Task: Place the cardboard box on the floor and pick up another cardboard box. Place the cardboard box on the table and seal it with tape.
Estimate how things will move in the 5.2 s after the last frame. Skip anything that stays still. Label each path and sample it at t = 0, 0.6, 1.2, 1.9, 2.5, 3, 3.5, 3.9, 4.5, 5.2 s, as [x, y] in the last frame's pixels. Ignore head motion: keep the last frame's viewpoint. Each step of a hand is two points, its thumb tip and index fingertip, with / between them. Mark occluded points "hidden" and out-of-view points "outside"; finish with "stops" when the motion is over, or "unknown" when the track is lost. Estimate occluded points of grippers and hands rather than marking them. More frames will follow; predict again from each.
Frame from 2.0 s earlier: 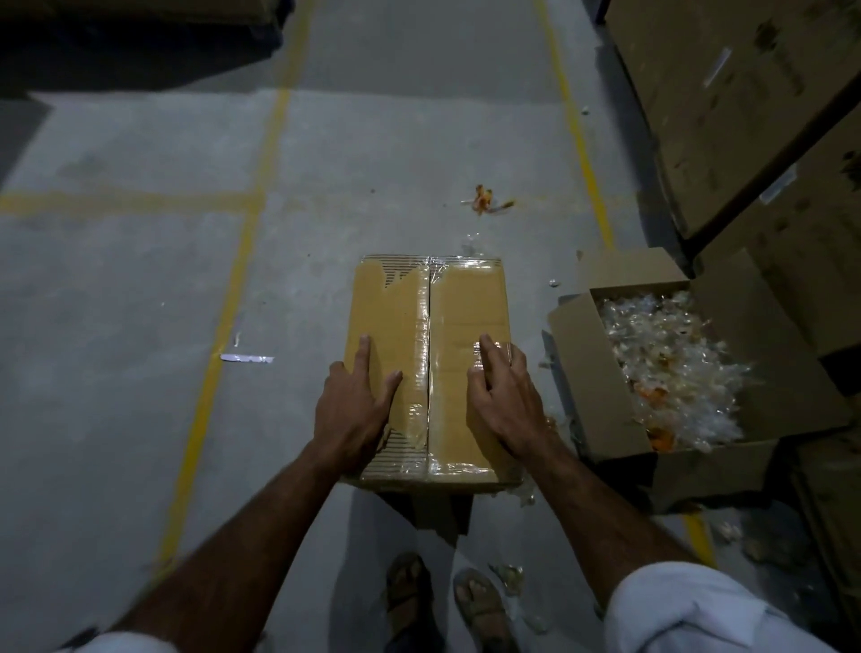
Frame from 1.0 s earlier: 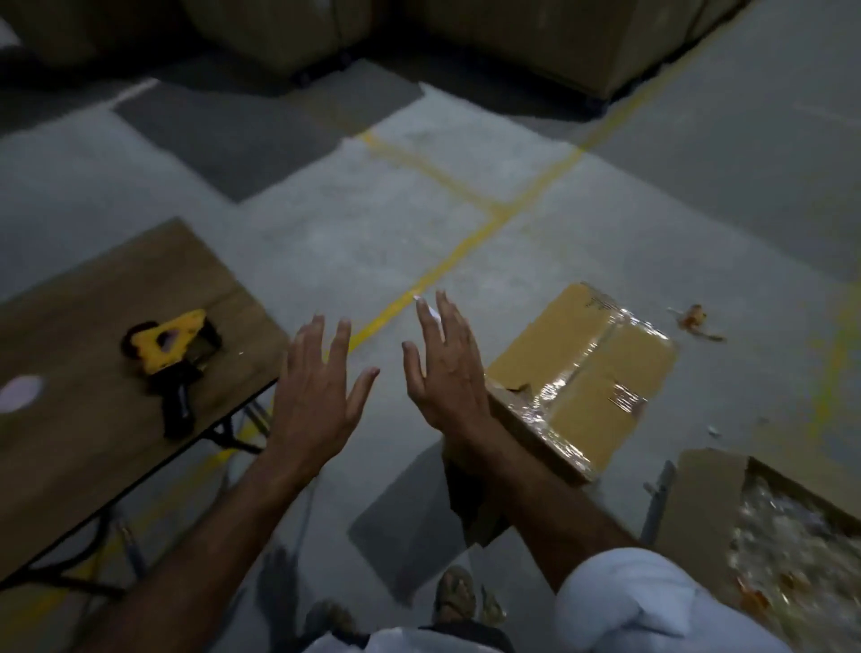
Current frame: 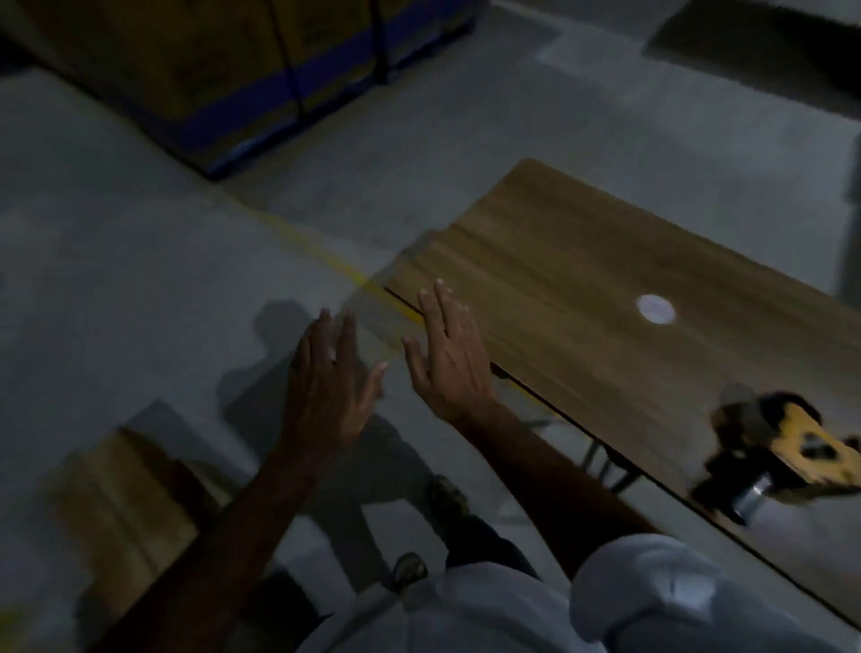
long cardboard box with torn surface: [134, 518] [134, 518] [134, 518] [130, 511] [66, 381] [229, 233] [595, 275] [687, 305] [669, 316] [669, 305]
yellow and black tape dispenser: [787, 455] [787, 455] [787, 455] [787, 455] [787, 455] [787, 455] [787, 455] [787, 455] [787, 455] [805, 451]
left hand: [380, 361]/[346, 320] [160, 411]/[104, 425] [51, 523]/outside [102, 521]/[93, 548] outside [169, 200]/[136, 217] [600, 231]/[530, 209] [710, 257]/[633, 233] [684, 287]/[641, 259] [829, 425]/[854, 384]
right hand: [410, 333]/[428, 292] [202, 383]/[201, 349] [80, 487]/[88, 456] [124, 506]/[133, 464] [46, 358]/[67, 319] [208, 197]/[251, 161] [642, 242]/[691, 224] [752, 275]/[795, 269] [726, 300]/[765, 301] [800, 444]/[834, 477]

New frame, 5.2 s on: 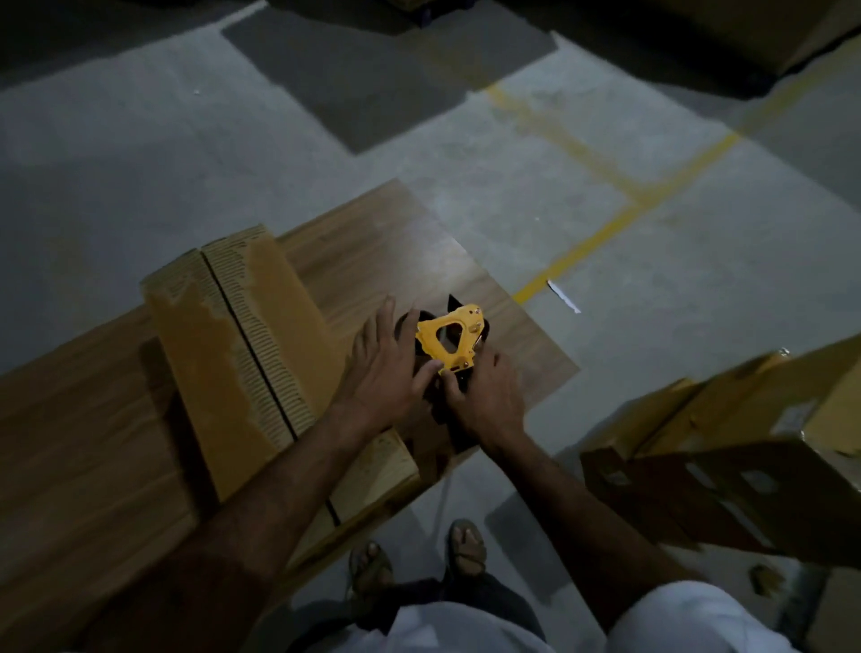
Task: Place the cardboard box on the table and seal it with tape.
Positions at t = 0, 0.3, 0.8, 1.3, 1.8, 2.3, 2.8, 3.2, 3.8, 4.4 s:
long cardboard box with torn surface: [269, 390] [269, 390] [288, 402] [309, 394] [322, 385] [321, 385] [324, 394] [324, 407] stops
yellow and black tape dispenser: [452, 341] [448, 342] [407, 266] [227, 182] [192, 199] [199, 221] [209, 227] [204, 231] [213, 234] [206, 244]
left hand: [438, 358]/[412, 309] [451, 362]/[429, 319] [312, 308]/[310, 295] [197, 268]/[154, 245] [185, 293]/[166, 265] [185, 263]/[193, 260] [197, 280]/[207, 270] [195, 283]/[206, 277] [208, 280]/[205, 275] [201, 288]/[207, 282]
right hand: [447, 371]/[478, 356] [445, 396]/[456, 393] [414, 318]/[419, 332] [216, 239]/[219, 255] [173, 247]/[171, 270] [188, 268]/[183, 286] [196, 272]/[194, 289] [186, 277]/[184, 296] [198, 282]/[198, 304] [193, 291]/[195, 311]

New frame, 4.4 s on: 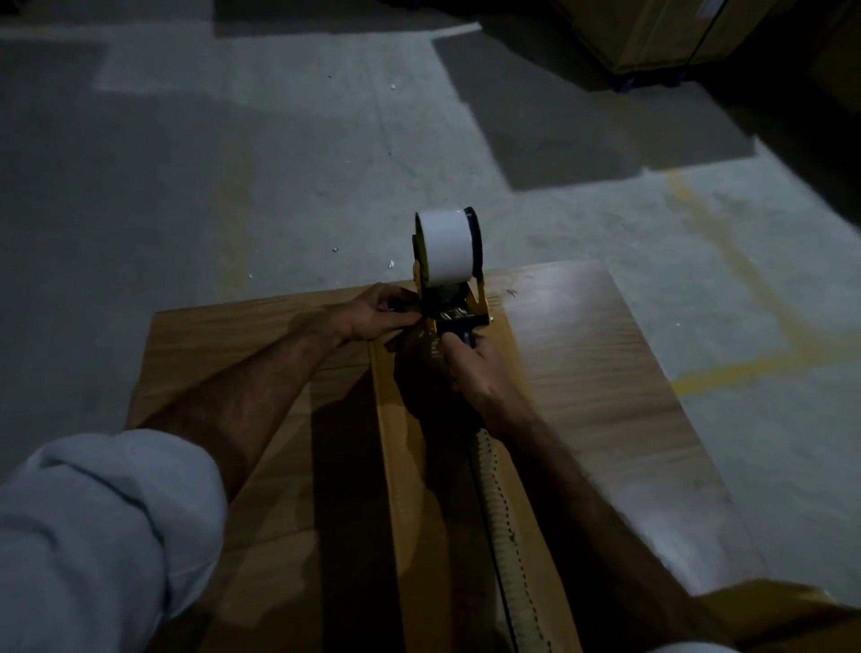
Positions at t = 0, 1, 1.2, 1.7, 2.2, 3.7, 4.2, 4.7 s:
long cardboard box with torn surface: [464, 471] [474, 507] [479, 523] [479, 532] [473, 480] hidden [469, 458] [467, 464]
yellow and black tape dispenser: [451, 283] [494, 359] [495, 361] [496, 391] [480, 343] [579, 571] [557, 465] [569, 537]
left hand: [416, 316]/[421, 310] [407, 334]/[434, 314] [406, 351]/[446, 333] [442, 341]/[437, 328] [422, 345]/[445, 316] unknown
right hand: [440, 337]/[437, 361] [462, 429]/[464, 461] [464, 433]/[475, 456] [468, 466]/[464, 484] [468, 418]/[481, 433] outside [548, 575]/[533, 561] outside

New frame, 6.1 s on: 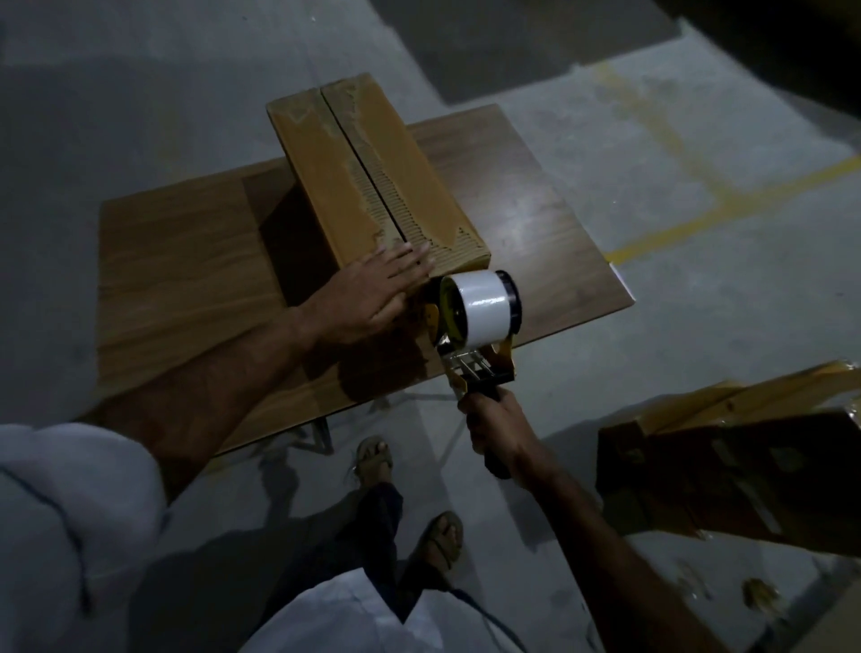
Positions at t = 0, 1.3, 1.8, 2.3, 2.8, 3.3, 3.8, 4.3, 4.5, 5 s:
long cardboard box with torn surface: [377, 202] [350, 182] [361, 189] [361, 188] [361, 191] [361, 186] [359, 182] stops
yellow and black tape dispenser: [476, 339] [514, 250] stops
left hand: [404, 295]/[428, 258] [378, 287]/[372, 260] [376, 308]/[366, 262] [382, 290]/[367, 265] [374, 278]/[359, 268] [375, 308]/[356, 263] [378, 304]/[354, 270] [379, 317]/[359, 269] [379, 302]/[355, 267] [373, 320]/[361, 251]
right hand: [464, 406]/[468, 404] [403, 271]/[414, 249] [399, 310]/[407, 259] [387, 289]/[410, 260] [394, 274]/[413, 257] [396, 291]/[413, 256] [395, 299]/[414, 262] [400, 303]/[417, 265] [392, 296]/[417, 258] [392, 305]/[410, 254]

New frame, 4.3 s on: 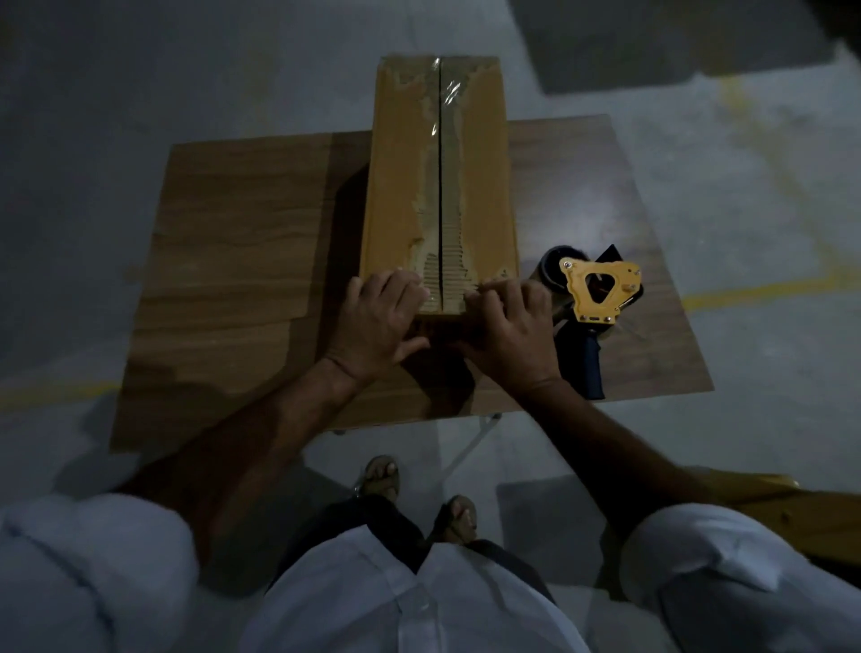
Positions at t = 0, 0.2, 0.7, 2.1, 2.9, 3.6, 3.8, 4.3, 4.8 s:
long cardboard box with torn surface: [440, 189] [438, 188] [436, 190] [421, 182] [343, 218] [360, 223] [358, 222] [338, 223] [327, 221]
left hand: [426, 343]/[417, 290] [430, 330]/[414, 287] [419, 347]/[425, 270] [402, 244]/[438, 228] [383, 256]/[388, 205] [333, 232]/[347, 195] [244, 212]/[250, 175] [214, 205]/[217, 168] [239, 157]/[255, 124]
right hand: [452, 333]/[481, 297] [446, 326]/[485, 292] [444, 336]/[478, 285] [368, 312]/[457, 224] [426, 313]/[489, 233] [323, 252]/[354, 189] [331, 255]/[373, 204] [231, 221]/[282, 187] [256, 249]/[308, 234]

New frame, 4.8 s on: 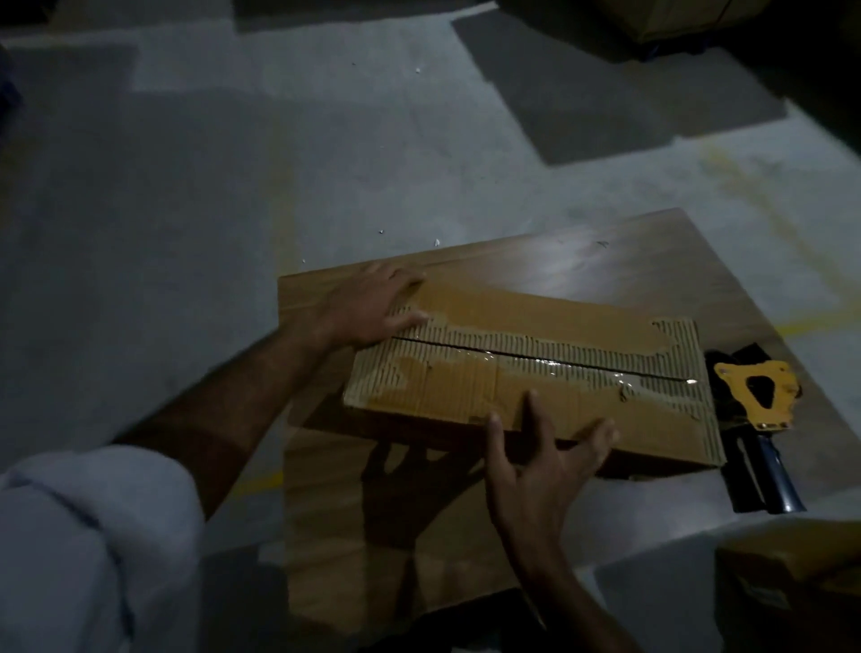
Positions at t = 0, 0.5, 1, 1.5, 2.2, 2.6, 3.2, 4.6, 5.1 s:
long cardboard box with torn surface: [538, 377] [532, 348] [538, 354] [534, 357] [531, 356] [530, 358] [523, 372] [528, 356] [536, 351]
left hand: [426, 316]/[421, 275] [483, 395]/[436, 342] [482, 480]/[508, 435] [478, 459]/[484, 436] [487, 466]/[483, 439] [466, 481]/[478, 434] [470, 478]/[476, 438] [441, 471]/[472, 430] [450, 486]/[480, 428]
right hand: [487, 421]/[522, 393] [530, 372]/[538, 343] [502, 485]/[533, 438] [495, 479]/[537, 454] [510, 473]/[538, 462] [489, 492]/[533, 464] [482, 478]/[533, 462] [488, 472]/[543, 461] [492, 485]/[529, 438]

